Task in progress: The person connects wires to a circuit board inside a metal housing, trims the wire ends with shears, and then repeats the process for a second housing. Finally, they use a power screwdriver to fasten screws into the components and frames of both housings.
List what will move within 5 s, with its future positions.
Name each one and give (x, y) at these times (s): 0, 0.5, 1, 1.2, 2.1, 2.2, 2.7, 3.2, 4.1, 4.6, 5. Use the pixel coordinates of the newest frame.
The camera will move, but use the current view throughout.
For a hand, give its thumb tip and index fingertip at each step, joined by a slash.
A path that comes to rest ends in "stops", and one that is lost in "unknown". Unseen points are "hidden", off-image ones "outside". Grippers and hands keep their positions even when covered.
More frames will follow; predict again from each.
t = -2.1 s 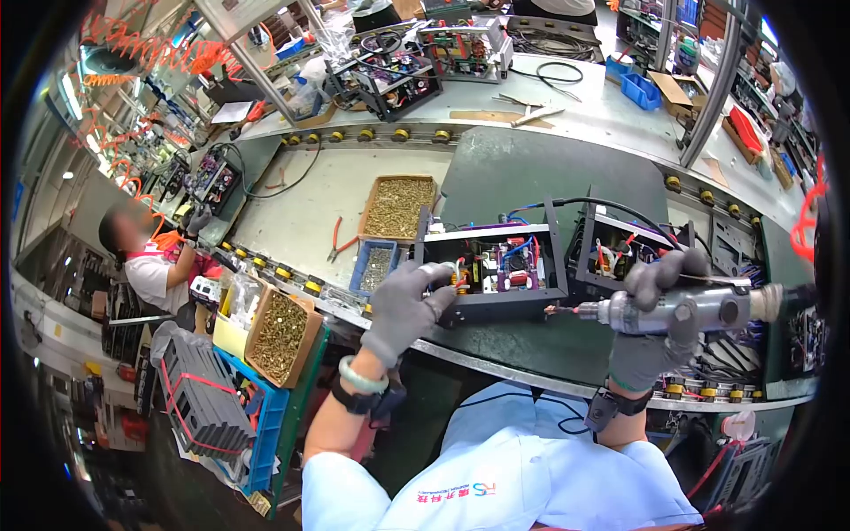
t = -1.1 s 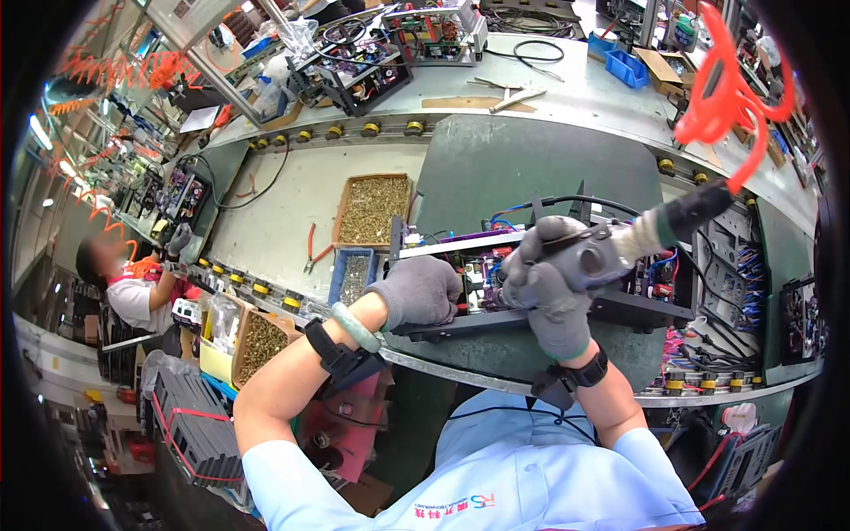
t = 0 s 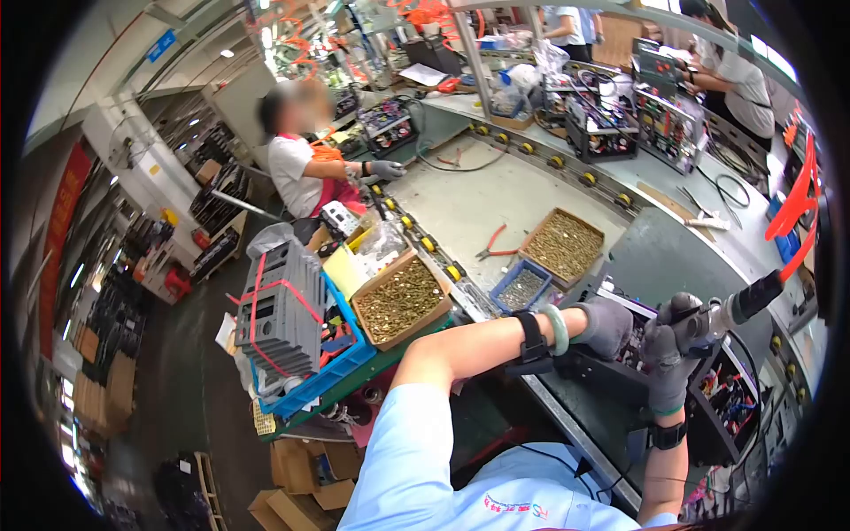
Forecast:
silver pneumatic screwdriver: (704, 327) (732, 349) (716, 391) (719, 421) (731, 446) (730, 445) (727, 444) (738, 436) (740, 342) (690, 332) (669, 307)
left hand: (608, 354)/(605, 350) (624, 324)/(622, 324) (570, 390)/(583, 392) (617, 417)/(625, 430) (625, 417)/(636, 420) (623, 417)/(633, 420) (627, 411)/(638, 423) (637, 404)/(645, 417) (614, 352)/(609, 346) stops
right hand: (654, 329)/(678, 297) (690, 349)/(710, 309) (693, 394)/(711, 344) (698, 418)/(721, 367) (720, 438)/(739, 399) (718, 437)/(737, 398) (713, 442)/(734, 397) (728, 439)/(747, 392) (709, 345)/(724, 309) (644, 332)/(663, 300) (635, 327)/(647, 295)

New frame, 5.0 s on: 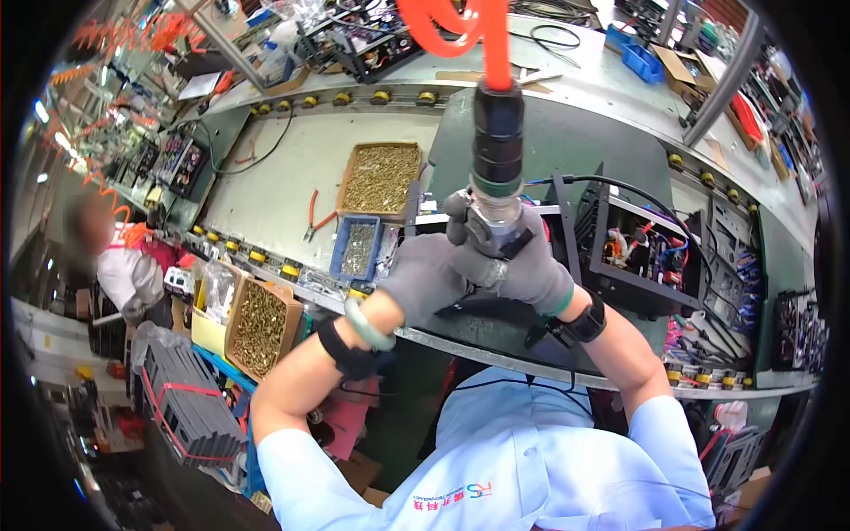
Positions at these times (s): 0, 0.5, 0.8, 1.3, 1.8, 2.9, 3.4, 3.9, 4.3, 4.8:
silver pneumatic screwdriver: (497, 212) (752, 288) (716, 322) (555, 280) (676, 353) (749, 373) (781, 381) (778, 375) (782, 348) (755, 252)
black metal housing with circuit board: (489, 255) (497, 229) (483, 175) (479, 181) (492, 251) stops
left hand: (467, 274)/(460, 271) (482, 242)/(461, 228) (483, 132)/(446, 133) (488, 135)/(449, 135) (495, 304)/(464, 281) (630, 327)/(643, 335) (664, 246)/(665, 226) (638, 259)/(632, 236) (637, 251)/(628, 235) (630, 247)/(626, 240)
right hand: (458, 262)/(457, 212) (706, 313)/(701, 227) (657, 343)/(672, 284) (531, 272)/(540, 248) (638, 370)/(656, 309) (744, 373)/(753, 321) (776, 382)/(792, 340) (767, 369)/(781, 333) (773, 340)/(781, 300) (729, 229)/(746, 217)

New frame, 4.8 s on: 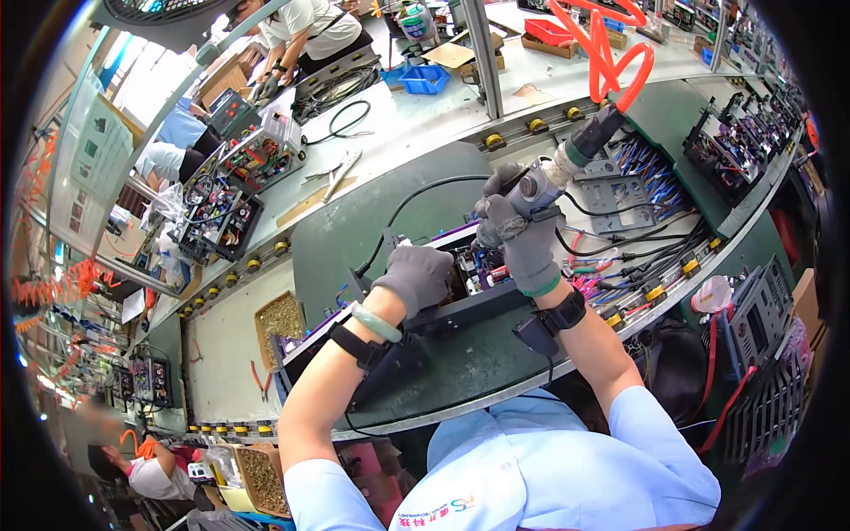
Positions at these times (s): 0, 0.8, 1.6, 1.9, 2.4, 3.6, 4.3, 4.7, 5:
silver pneumatic screwdriver: (542, 186) (437, 173) (595, 324) (581, 338) (572, 344) (562, 231) (449, 222) (470, 225) (502, 340)
left hand: (441, 279)/(436, 275) (442, 283)/(441, 273) (447, 353)/(467, 338) (439, 341)/(474, 346) (436, 342)/(467, 328) (449, 304)/(443, 301) (455, 289)/(452, 285) (417, 305)/(411, 304) (255, 447)/(252, 450)
right hand: (486, 201)/(504, 168) (417, 208)/(421, 182) (525, 362)/(519, 290) (536, 364)/(543, 283) (527, 354)/(546, 277) (501, 252)/(519, 201) (419, 259)/(428, 223) (444, 248)/(438, 217) (459, 355)/(449, 339)

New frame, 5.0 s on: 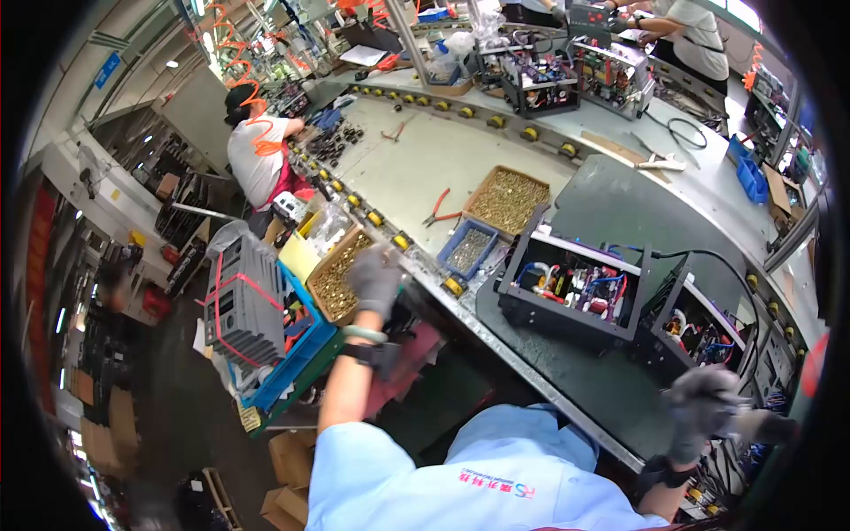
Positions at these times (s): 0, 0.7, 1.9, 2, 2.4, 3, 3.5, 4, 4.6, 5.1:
silver pneumatic screwdriver: (730, 417) (628, 394) (709, 324) (706, 331) (700, 324) (626, 171) (552, 141) (540, 140) (538, 141) (549, 97)
left hand: (400, 253)/(391, 251) (464, 259)/(458, 256) (545, 275)/(565, 280) (548, 275)/(568, 278) (548, 282)/(564, 296) (500, 235)/(499, 226) (533, 250)/(524, 230) (535, 251)/(525, 235) stops
right hand: (706, 398)/(703, 381) (599, 396)/(615, 380) (659, 328)/(688, 269) (653, 333)/(684, 271) (662, 328)/(662, 284) (572, 178)/(578, 152) (515, 159)/(525, 147) (507, 162)/(516, 145) (506, 166)/(517, 153) (501, 132)/(515, 113)

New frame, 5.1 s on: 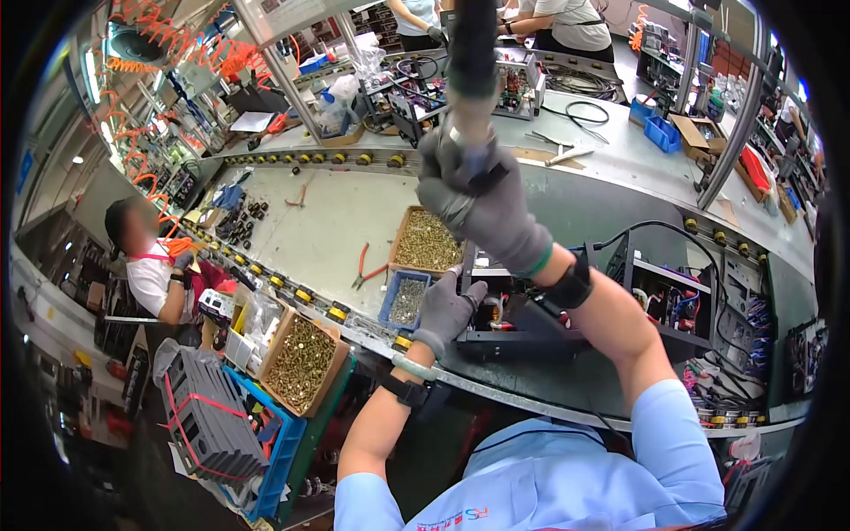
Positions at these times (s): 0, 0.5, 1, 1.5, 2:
silver pneumatic screwdriver: (467, 139) (616, 347) (636, 374) (748, 352) (765, 361)
left hand: (484, 284)/(465, 271) (415, 286)/(412, 290) (404, 296)/(398, 302) (457, 274)/(461, 271) (442, 263)/(450, 266)
right hand: (423, 194)/(433, 167) (567, 376)/(570, 344) (605, 378)/(618, 358) (710, 360)/(719, 324) (750, 365)/(758, 319)

